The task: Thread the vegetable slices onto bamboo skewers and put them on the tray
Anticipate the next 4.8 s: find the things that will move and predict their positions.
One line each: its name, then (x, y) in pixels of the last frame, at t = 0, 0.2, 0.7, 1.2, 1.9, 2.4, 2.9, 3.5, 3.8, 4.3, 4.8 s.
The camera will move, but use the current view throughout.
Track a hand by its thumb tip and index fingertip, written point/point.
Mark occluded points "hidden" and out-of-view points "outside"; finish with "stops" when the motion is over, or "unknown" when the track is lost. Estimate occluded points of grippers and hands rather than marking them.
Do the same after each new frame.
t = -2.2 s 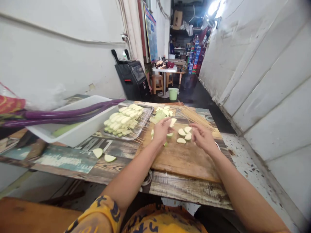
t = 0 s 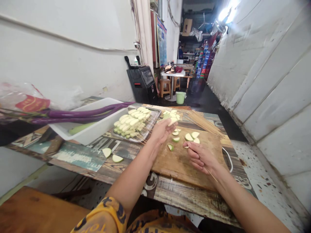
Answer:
bamboo skewer: (197, 155) (195, 156) (186, 144) (194, 159) (189, 142) (210, 135) (208, 145) (206, 148) (197, 143) (190, 144) (190, 145)
half-moon eggplant slice: (173, 121) (171, 122) (173, 122) (174, 123) (185, 131) (208, 125) (204, 129) (201, 130) (193, 134) (187, 139) (187, 141)
half-moon eggplant slice: (189, 137) (189, 137) (189, 137) (189, 137) (189, 137) (189, 137) (189, 137) (186, 132) (176, 126) (170, 122) (170, 123)
left hand: (171, 120)/(173, 119) (168, 118)/(171, 118) (171, 120)/(171, 120) (172, 121)/(173, 120) (183, 127)/(182, 127) (194, 138)/(193, 133) (188, 138)/(193, 132) (189, 133)/(187, 134) (173, 120)/(178, 124) (169, 121)/(171, 119) (168, 121)/(170, 119)
right hand: (187, 143)/(184, 145) (185, 144)/(183, 147) (187, 147)/(184, 145) (185, 143)/(182, 146) (188, 141)/(186, 148) (206, 129)/(203, 132) (204, 131)/(201, 133) (200, 132)/(199, 135) (193, 137)/(193, 141) (188, 143)/(195, 153) (189, 144)/(195, 153)

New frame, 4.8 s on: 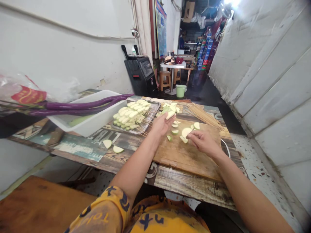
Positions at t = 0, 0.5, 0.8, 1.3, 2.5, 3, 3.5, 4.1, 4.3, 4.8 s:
bamboo skewer: (190, 136) (190, 137) (190, 137) (197, 148) (190, 134) (198, 131) (207, 127) (189, 137) stops
half-moon eggplant slice: (187, 132) (187, 133) (186, 133) (185, 132) (187, 128) (196, 124) (206, 119) (186, 133) stops
half-moon eggplant slice: (170, 115) (172, 116) (173, 117) (174, 118) (184, 123) (194, 118) (205, 112) (181, 127) stops
half-moon eggplant slice: (195, 132) (195, 132) (195, 132) (195, 132) hidden (199, 133) (190, 121) (170, 113) stops
left hand: (168, 113)/(170, 112) (169, 114)/(171, 113) (172, 115)/(173, 115) (173, 116)/(174, 116) (183, 119)/(184, 119) (202, 137)/(194, 131) (185, 119)/(186, 121) (168, 111)/(174, 111) stops
right hand: (188, 135)/(195, 144) (188, 135)/(190, 142) (188, 135)/(190, 143) (186, 134)/(184, 139) (190, 131)/(189, 136) unknown

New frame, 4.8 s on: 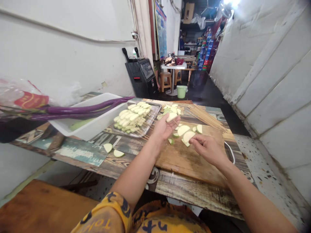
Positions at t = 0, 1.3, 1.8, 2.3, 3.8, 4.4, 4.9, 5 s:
bamboo skewer: (192, 140) (198, 150) (190, 139) (190, 139) (202, 139) (204, 150) stops
half-moon eggplant slice: (189, 136) (187, 135) (186, 134) (187, 133) (196, 131) (192, 138) stops
half-moon eggplant slice: (183, 130) (183, 128) (183, 127) (183, 127) (191, 123) (186, 132) stops
half-moon eggplant slice: (172, 116) (177, 120) (180, 120) (181, 120) (173, 118) stops
left hand: (170, 114)/(175, 114) (175, 117)/(179, 117) (178, 115)/(183, 117) (180, 118)/(181, 120) (172, 115)/(175, 116) stops
right hand: (192, 140)/(193, 147) (189, 137)/(187, 144) (188, 138)/(187, 144) (189, 138)/(187, 143) (199, 135)/(197, 141) (195, 142)/(194, 149) stops

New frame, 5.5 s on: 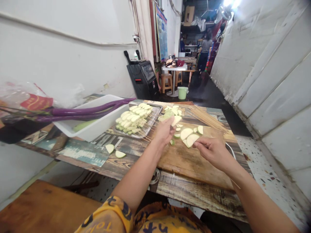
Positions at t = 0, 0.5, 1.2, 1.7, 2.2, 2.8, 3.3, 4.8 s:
bamboo skewer: (205, 152) (204, 154) (194, 146) (190, 144) (191, 143) (191, 143) (193, 137) (188, 137)
half-moon eggplant slice: (192, 139) (190, 138) (187, 138) (186, 138) (187, 138) (187, 137) (191, 132) (185, 131)
half-moon eggplant slice: (186, 133) (184, 132) (182, 131) (181, 131) (182, 131) (182, 131) (187, 125) (183, 124)
half-moon eggplant slice: (176, 120) (178, 121) (177, 121) (177, 121) (178, 121) (179, 122) (185, 117) (175, 112)
left hand: (176, 116)/(176, 119) (178, 118)/(179, 119) (176, 117)/(179, 119) (177, 116)/(180, 119) (178, 117)/(181, 120) (179, 117)/(181, 121) (190, 124)/(189, 126) (181, 118)/(185, 120)
right hand: (195, 143)/(194, 150) (192, 141)/(191, 148) (189, 141)/(188, 148) (188, 142)/(188, 149) (189, 143)/(189, 149) (190, 142)/(189, 149) (193, 137)/(190, 141) (189, 141)/(183, 140)

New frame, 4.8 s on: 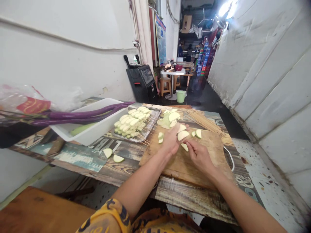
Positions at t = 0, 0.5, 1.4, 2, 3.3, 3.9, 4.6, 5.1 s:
bamboo skewer: (186, 141) (182, 146) (215, 129) (214, 129) (210, 131) (190, 139) stops
half-moon eggplant slice: (183, 135) (179, 140) (216, 123) (215, 125) (211, 125) (186, 134) stops
half-moon eggplant slice: (181, 128) (175, 134) (216, 117) (216, 120) (211, 120) (182, 129) stops
half-moon eggplant slice: (174, 116) (170, 122) (217, 111) (218, 115) (213, 115) (178, 123) (176, 125) (176, 125)
small eggplant slice: (199, 133) (199, 133) (199, 133) (200, 133) hidden (166, 117) (164, 115) (164, 115)
left hand: (179, 122)/(183, 124) (168, 119)/(172, 119) (192, 144)/(191, 140) (201, 138)/(201, 133) (178, 143)/(176, 140) (165, 118)/(167, 119) (163, 116)/(165, 114) (162, 116)/(163, 114)
right hand: (187, 145)/(182, 145) (185, 148)/(182, 153) (215, 130)/(207, 129) (215, 131)/(207, 130) (211, 131)/(204, 131) (193, 142)/(194, 151) (195, 145)/(190, 146) (194, 146)/(190, 148)

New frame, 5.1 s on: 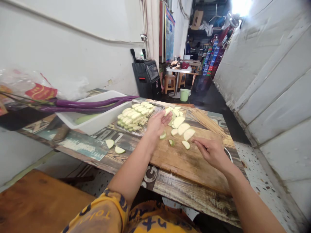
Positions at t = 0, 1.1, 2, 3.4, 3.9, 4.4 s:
bamboo skewer: (193, 139) (194, 140) (184, 142) (169, 109) (153, 108) (155, 108)
half-moon eggplant slice: (189, 134) (189, 134) (181, 137) (165, 106) (151, 107) (150, 107)
half-moon eggplant slice: (184, 128) (184, 129) (178, 130) (162, 104) (147, 105) (147, 105)
half-moon eggplant slice: (179, 122) (180, 121) (176, 123) (158, 101) (143, 103) (143, 103)
small eggplant slice: (168, 111) (171, 113) (172, 116) (155, 99) (140, 101) (140, 102)
left hand: (166, 111)/(167, 110) (169, 113)/(169, 112) (170, 114)/(169, 114) (209, 177)/(202, 175) (206, 179)/(210, 176) (208, 176)/(202, 172)
right hand: (196, 144)/(191, 145) (195, 143)/(191, 146) (185, 144)/(181, 147) (170, 109)/(171, 114) (155, 111)/(158, 109) (165, 106)/(168, 106)

